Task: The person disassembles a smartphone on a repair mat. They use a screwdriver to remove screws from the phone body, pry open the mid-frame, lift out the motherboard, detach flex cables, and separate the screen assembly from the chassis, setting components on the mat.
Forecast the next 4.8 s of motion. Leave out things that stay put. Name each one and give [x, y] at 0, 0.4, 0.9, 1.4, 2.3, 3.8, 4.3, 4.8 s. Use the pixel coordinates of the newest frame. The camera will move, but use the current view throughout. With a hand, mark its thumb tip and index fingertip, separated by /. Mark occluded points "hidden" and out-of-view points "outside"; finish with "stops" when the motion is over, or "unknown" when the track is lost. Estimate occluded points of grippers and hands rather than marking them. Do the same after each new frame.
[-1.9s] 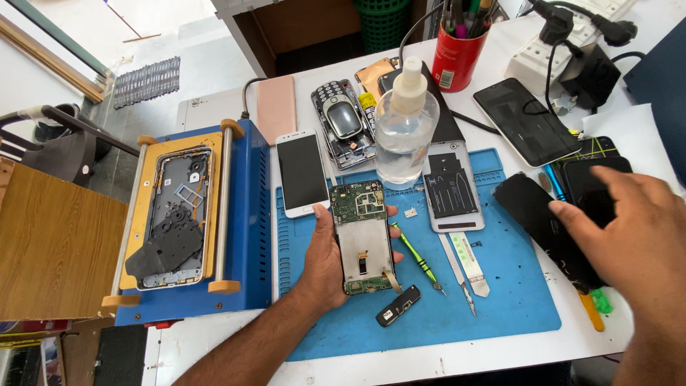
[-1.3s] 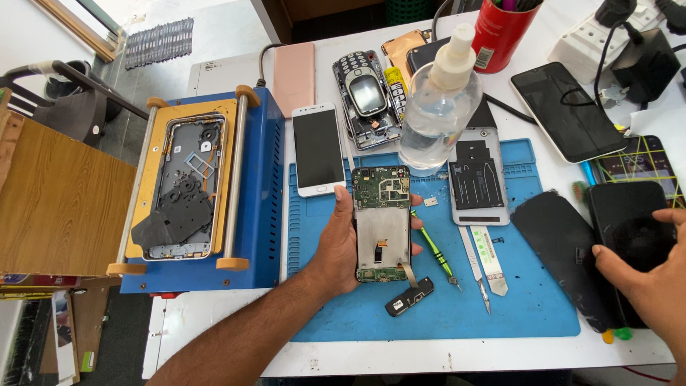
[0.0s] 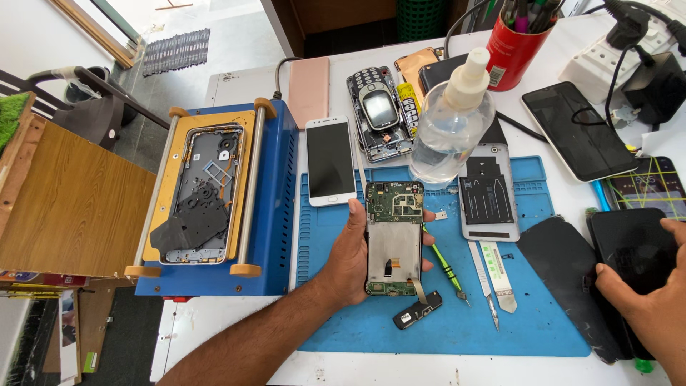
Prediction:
opened smartphone chassis with black screen: [394, 238] [395, 240] [399, 245] [407, 265] [362, 201] [397, 259] [393, 255] [387, 248]
green phone motherboard: [394, 202] [396, 204] [402, 212] [413, 237] [393, 235] [441, 233] [394, 220] [387, 216]
left hand: [350, 199]/[419, 206] [354, 203]/[418, 205] [354, 208]/[424, 215] [381, 220]/[435, 246] [389, 236]/[388, 190] [381, 214]/[427, 215] [351, 208]/[422, 216] [348, 206]/[412, 202]
right hand: [599, 269]/[667, 232] [596, 256]/[660, 233] [412, 240]/[419, 176] [420, 243]/[407, 218] [421, 235]/[420, 212] [458, 209]/[440, 194] [441, 218]/[428, 196] [431, 233]/[420, 200]

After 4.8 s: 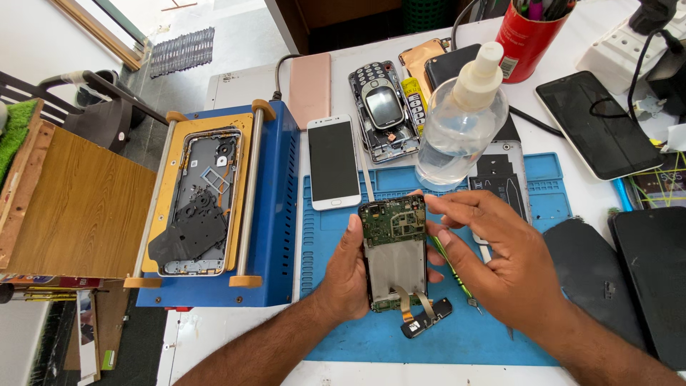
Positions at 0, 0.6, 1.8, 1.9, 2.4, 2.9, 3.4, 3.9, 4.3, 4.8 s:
opened smartphone chassis with black screen: [394, 253] [404, 282] [400, 287] [399, 286] [394, 274] [401, 269] [393, 259] [385, 256] stops
green phone motherboard: [393, 220] [415, 244] [416, 250] [415, 250] [414, 240] [441, 211] [465, 201] [459, 206] [436, 263] [453, 243]
left hand: [352, 210]/[419, 204] [373, 225]/[435, 210] [382, 228]/[437, 211] [381, 229]/[437, 212] [367, 222]/[424, 199] [370, 214]/[431, 201] [360, 202]/[415, 184] [369, 206]/[400, 207] [360, 205]/[396, 203] [354, 206]/[397, 204]
right hand: [441, 239]/[429, 204] [450, 246]/[439, 228] [449, 253]/[437, 229] [446, 251]/[438, 228] [428, 274]/[425, 220] [470, 219]/[468, 203] [501, 195]/[486, 186] [486, 198]/[472, 187] [434, 250]/[427, 238] [472, 232]/[456, 220]

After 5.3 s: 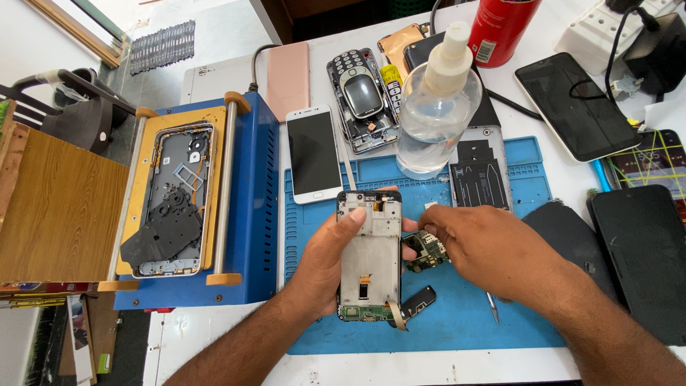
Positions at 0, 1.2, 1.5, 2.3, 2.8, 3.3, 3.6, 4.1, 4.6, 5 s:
opened smartphone chassis with black screen: [370, 256] [372, 268] [373, 268] [375, 269] [389, 297] [391, 295] [378, 289] [366, 281] [374, 288] [384, 298]
silver metal scalpel: [492, 306] [492, 306] [492, 306] [465, 275] [451, 265] [453, 292] [454, 321] [438, 303] [443, 316] [446, 300]
green precision screwdriver: [433, 253] [433, 253] [463, 254] [469, 269] [466, 239] [442, 248] [461, 245] [456, 268] [460, 260] [472, 264]
left hand: [355, 207]/[393, 208] [371, 229]/[393, 224] [371, 228]/[392, 227] [371, 229]/[399, 215] [387, 251]/[420, 251] [391, 256]/[427, 261] [372, 249]/[409, 253] [352, 235]/[392, 235] [367, 241]/[406, 244] [384, 253]/[415, 257]
right hand: [430, 232]/[423, 227] [470, 301]/[474, 280] [470, 297]/[479, 281] [493, 310]/[499, 298] [493, 283]/[474, 278] [474, 289]/[453, 289] [483, 280]/[466, 285] [473, 303]/[485, 308] [480, 304]/[486, 303] [457, 326]/[459, 332]

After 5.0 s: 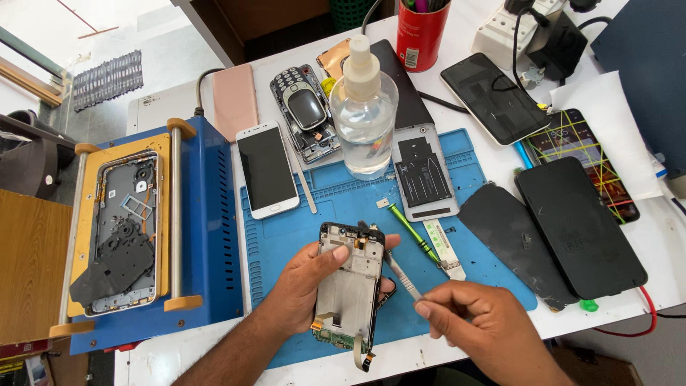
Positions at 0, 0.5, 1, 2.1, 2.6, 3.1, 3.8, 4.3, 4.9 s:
opened smartphone chassis with black screen: [348, 286] [345, 277] [339, 272] [336, 251] [322, 237] [301, 226] [325, 244] [332, 250] [361, 259]
silver metal scalpel: [404, 279] [498, 181] [485, 158] [439, 178] stops
left hand: [341, 243]/[373, 245] [337, 240]/[366, 232] [329, 234]/[360, 213] [333, 218]/[345, 213] [312, 206]/[324, 200] [278, 199]/[288, 177] [317, 215]/[329, 191] [331, 223]/[339, 191] [343, 261]/[354, 189]
right hand: [420, 302]/[424, 309] [500, 218]/[516, 228] [478, 191]/[479, 187] [375, 215]/[372, 232] [377, 203]/[384, 211] [392, 204]/[387, 197] [428, 180]/[428, 179] [443, 206]/[448, 209] [373, 220]/[368, 202]

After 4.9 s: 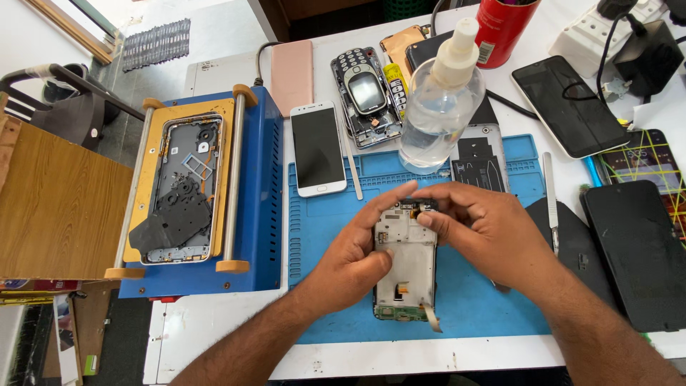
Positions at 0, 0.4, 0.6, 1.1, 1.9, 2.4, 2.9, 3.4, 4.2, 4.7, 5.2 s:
opened smartphone chassis with black screen: [405, 259] [405, 237] [400, 239] [399, 238] [396, 231] [399, 242] [404, 255] [406, 252] [373, 216] [390, 215] [379, 179]
left hand: [388, 259]/[410, 188] [363, 204]/[430, 211] [364, 209]/[429, 222] [364, 210]/[426, 224] [363, 206]/[419, 214] [369, 211]/[426, 220] [379, 215]/[436, 227] [376, 211]/[437, 224] [339, 183]/[401, 186] [380, 212]/[374, 160] [376, 208]/[339, 143]
right hand: [423, 223]/[417, 203] [439, 204]/[432, 180] [432, 211]/[432, 180] [431, 219]/[433, 195] [433, 217]/[431, 203] [430, 217]/[436, 197] [459, 197]/[455, 187] [476, 186]/[455, 192] [420, 247]/[413, 228] [413, 252]/[407, 230] [424, 241]/[405, 200]

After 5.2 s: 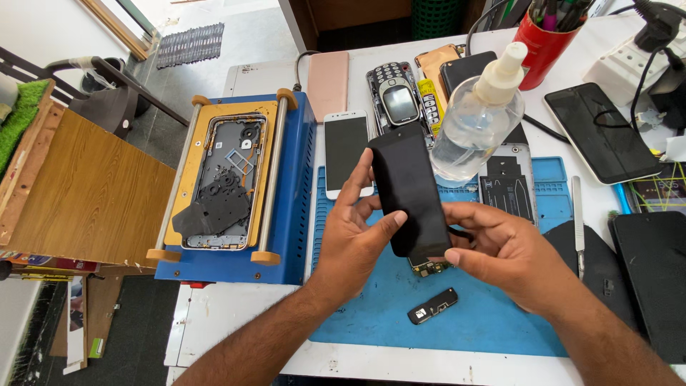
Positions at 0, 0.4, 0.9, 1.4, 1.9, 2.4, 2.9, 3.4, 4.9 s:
opened smartphone chassis with black screen: [409, 192] [416, 194] [424, 201] [425, 203] [428, 325] [417, 287] [406, 283] [408, 292] [408, 291]
silver metal scalpel: [579, 226] [579, 226] [579, 226] [579, 226] [579, 226] [580, 221] [581, 217] [586, 207] [541, 273]
left hand: [406, 219]/[372, 154] [397, 217]/[369, 153] [389, 208]/[379, 160] [389, 209]/[376, 160] [401, 234]/[462, 268] [405, 231]/[453, 226] [378, 212]/[448, 225] [373, 213]/[452, 232] [385, 216]/[447, 254]
right hand: [450, 257]/[432, 214] [475, 243]/[445, 208] [482, 239]/[451, 191] [481, 244]/[450, 188] [467, 290]/[438, 274] [524, 195]/[513, 178] [566, 248]/[588, 263] [590, 250]/[596, 254] [436, 255]/[438, 238]

